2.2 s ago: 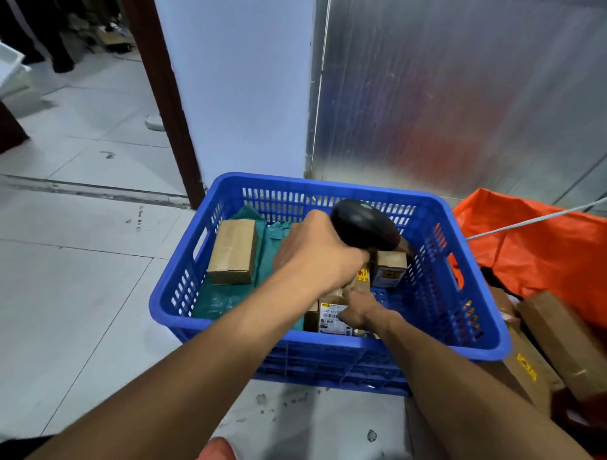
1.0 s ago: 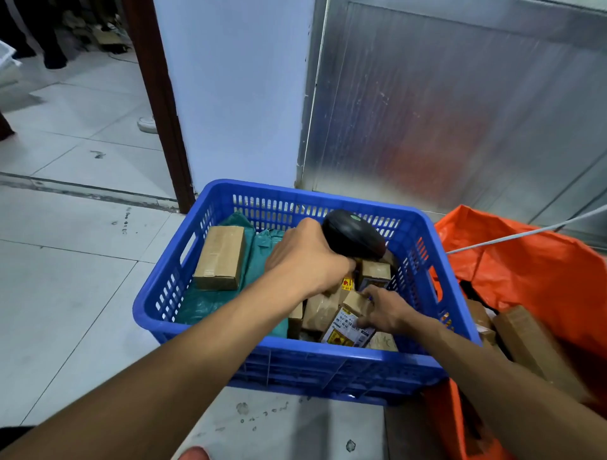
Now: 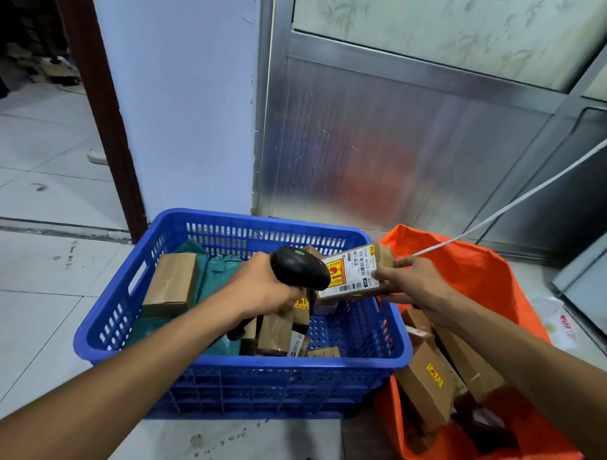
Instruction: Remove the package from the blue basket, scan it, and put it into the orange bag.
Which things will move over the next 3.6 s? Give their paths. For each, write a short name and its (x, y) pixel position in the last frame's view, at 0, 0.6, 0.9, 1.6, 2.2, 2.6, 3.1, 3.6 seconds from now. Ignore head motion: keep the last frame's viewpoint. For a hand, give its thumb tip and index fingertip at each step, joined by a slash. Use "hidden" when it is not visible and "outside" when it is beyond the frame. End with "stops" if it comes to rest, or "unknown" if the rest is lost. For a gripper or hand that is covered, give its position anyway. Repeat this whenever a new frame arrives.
small cardboard box with white label and yellow sticker: (353, 272) (363, 268) (363, 265) (363, 270) (420, 271) (451, 296) (438, 334) (426, 356)
left hand: (302, 296)/(300, 285) (309, 298)/(308, 292) (316, 298)/(312, 296) (310, 298)/(307, 300) (304, 299)/(304, 305) (307, 301)/(305, 305) (304, 297)/(303, 302) (303, 300)/(301, 303)
right hand: (371, 275)/(381, 268) (375, 285)/(396, 254) (370, 286)/(389, 248) (369, 289)/(386, 254) (429, 290)/(440, 249) (456, 311)/(466, 274) (442, 343)/(435, 308) (430, 349)/(425, 322)

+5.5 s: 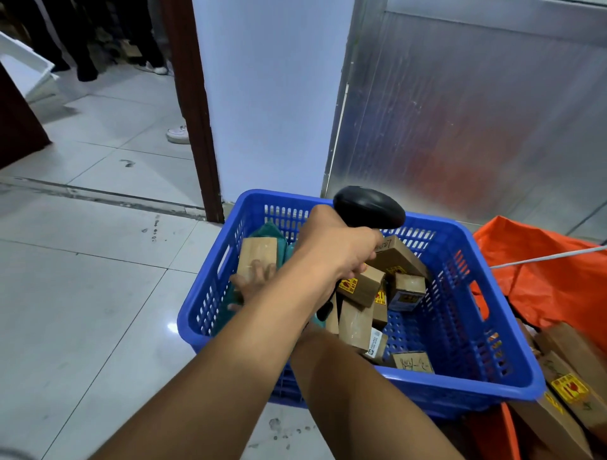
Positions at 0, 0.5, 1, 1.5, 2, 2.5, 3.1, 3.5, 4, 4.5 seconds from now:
black barcode scanner: (366, 210) (379, 214) (380, 218) (401, 242) (448, 272) (449, 321) (456, 329) (455, 333) (451, 333) (447, 328)
taped cardboard box with white shipping label: hidden hidden (365, 292) (467, 288) (520, 327) (518, 338) (513, 357) (510, 356) (509, 357) (516, 361)
left hand: (374, 238)/(371, 241) (389, 241)/(383, 245) (385, 251)/(384, 254) (402, 272)/(397, 268) (445, 302)/(439, 296) (445, 334)/(440, 320) (441, 340)/(438, 338) (444, 344)/(432, 339) (437, 342)/(428, 336) (434, 329)/(424, 328)

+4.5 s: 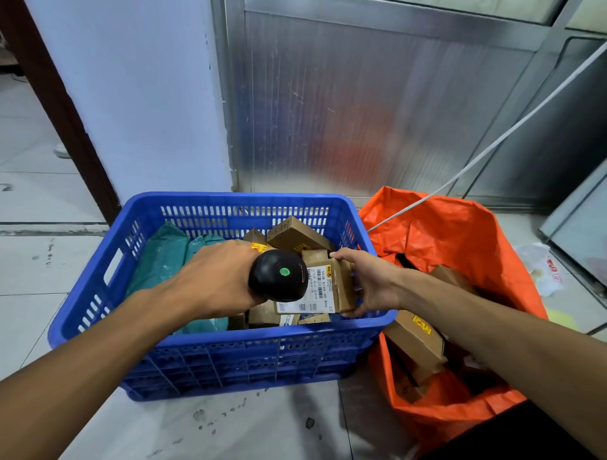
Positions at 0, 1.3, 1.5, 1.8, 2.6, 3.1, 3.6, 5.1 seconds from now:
black barcode scanner: (279, 276) (253, 235) (245, 232) (249, 231) (237, 232) (226, 233) (224, 231) (222, 224)
taped cardboard box with white shipping label: (321, 288) (409, 285) (408, 305) (421, 317) (382, 277) stops
narrow cardboard box with yellow fragile stickers: (263, 266) (263, 266) (263, 266) (263, 266) (263, 266) (260, 265) (263, 265) (247, 285)
left hand: (273, 281)/(254, 279) (256, 253)/(241, 262) (246, 247)/(232, 256) (251, 246)/(237, 251) (244, 254)/(232, 249) (229, 254)/(222, 253) (228, 252)/(222, 250) (228, 247)/(221, 248)
right hand: (331, 258)/(331, 275) (416, 284)/(425, 290) (404, 298)/(413, 291) (406, 281)/(411, 285) (296, 287)/(299, 288) (269, 273)/(274, 254) (268, 274)/(278, 254) (230, 279)/(253, 277)

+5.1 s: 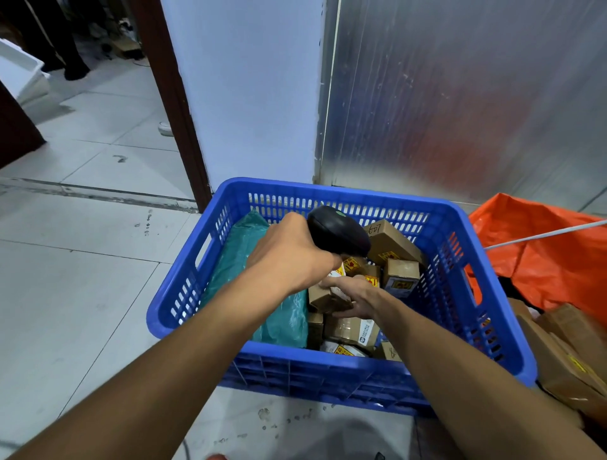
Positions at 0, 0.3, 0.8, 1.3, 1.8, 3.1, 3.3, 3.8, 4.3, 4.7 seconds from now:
black barcode scanner: (337, 232) (343, 232) (368, 240) (391, 238) (422, 250) (423, 253) (421, 254) (417, 252) (415, 248) (407, 245)
narrow cardboard box with yellow fragile stickers: (330, 291) (351, 278) (395, 241) (434, 244) (453, 255) (506, 273) (547, 298) (566, 333) (544, 313) (544, 313)
left hand: (343, 263)/(330, 260) (340, 259)/(326, 251) (359, 257)/(346, 253) (402, 265)/(376, 251) (426, 285)/(413, 281) (427, 291)/(418, 281) (429, 292)/(420, 280) (416, 289)/(411, 284) (413, 283)/(403, 272) (403, 277)/(393, 272)
right hand: (316, 285)/(336, 284) (340, 283)/(352, 282) (389, 274)/(422, 243) (440, 280)/(481, 229) (464, 292)/(506, 236) (541, 290)/(555, 291) (572, 312)/(591, 318) (582, 332)/(601, 344) (481, 302)/(485, 313) (413, 331)/(423, 331)

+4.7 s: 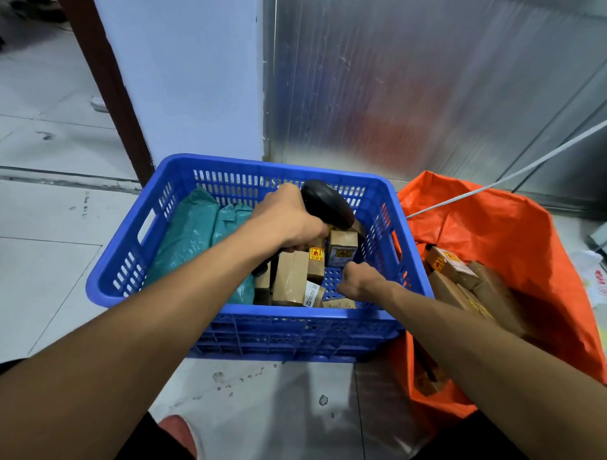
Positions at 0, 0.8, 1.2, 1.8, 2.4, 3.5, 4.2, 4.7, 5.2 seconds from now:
black barcode scanner: (326, 205) (320, 209) (315, 207) (319, 209) (324, 207) (324, 200) (307, 192) (306, 193) (323, 204)
cardboard box with handwriting and fragile label: (339, 304) (337, 307) (335, 311) (339, 308) (333, 299) (356, 237) (387, 205) (377, 204) (404, 222)
left hand: (322, 232)/(316, 229) (319, 232)/(310, 225) (312, 231)/(302, 223) (315, 231)/(305, 223) (322, 231)/(311, 222) (325, 232)/(320, 225) (321, 227)/(315, 212) (320, 228)/(314, 207) (334, 231)/(322, 223)
right hand: (345, 286)/(351, 284) (320, 307)/(330, 302) (322, 311)/(333, 284) (327, 311)/(336, 285) (337, 305)/(349, 282) (364, 242)/(377, 232) (429, 203)/(393, 231) (409, 203)/(382, 227) (435, 215)/(407, 239)

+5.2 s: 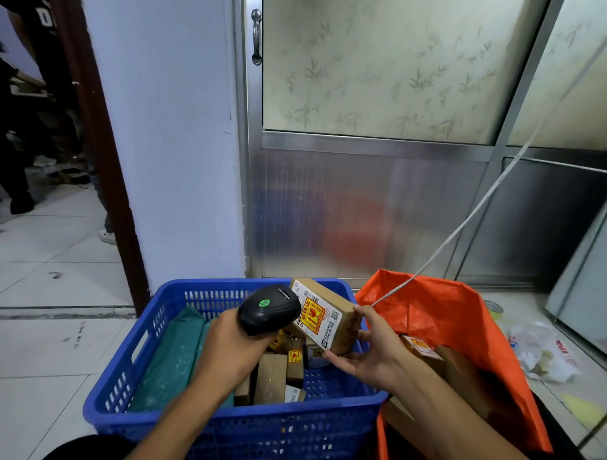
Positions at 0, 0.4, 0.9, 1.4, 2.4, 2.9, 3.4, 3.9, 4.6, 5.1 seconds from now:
black barcode scanner: (268, 310) (269, 312) (271, 313) (273, 317) (286, 329) (292, 332) (290, 324) (278, 311) (252, 296) (260, 293)
narrow cardboard box with yellow fragile stickers: (423, 353) (423, 353) (423, 353) (423, 353) (423, 353) (423, 353) (417, 340) (408, 340) stops
cardboard box with handwriting and fragile label: (323, 316) (322, 316) (320, 316) (327, 311) (421, 352) (450, 366) (444, 365) stops
long cardboard box with glossy tape: (271, 378) (271, 378) (271, 378) (271, 378) (271, 378) (271, 378) (271, 378) (271, 378) (271, 378) (267, 392)
left hand: (277, 328)/(269, 323) (278, 329)/(272, 326) (282, 328)/(272, 327) (283, 334)/(275, 332) (295, 349)/(285, 351) (302, 351)/(293, 346) (298, 342)/(285, 348) (285, 327)/(272, 325) (258, 311)/(251, 312) (258, 311)/(251, 311)
right hand: (345, 309)/(337, 328) (344, 311)/(337, 330) (344, 310)/(337, 330) (351, 307)/(346, 325) (429, 342)/(428, 351) (424, 368)/(448, 368) (390, 347)/(392, 346) (301, 372)/(299, 354) (274, 407)/(274, 371) (272, 394)/(261, 366)

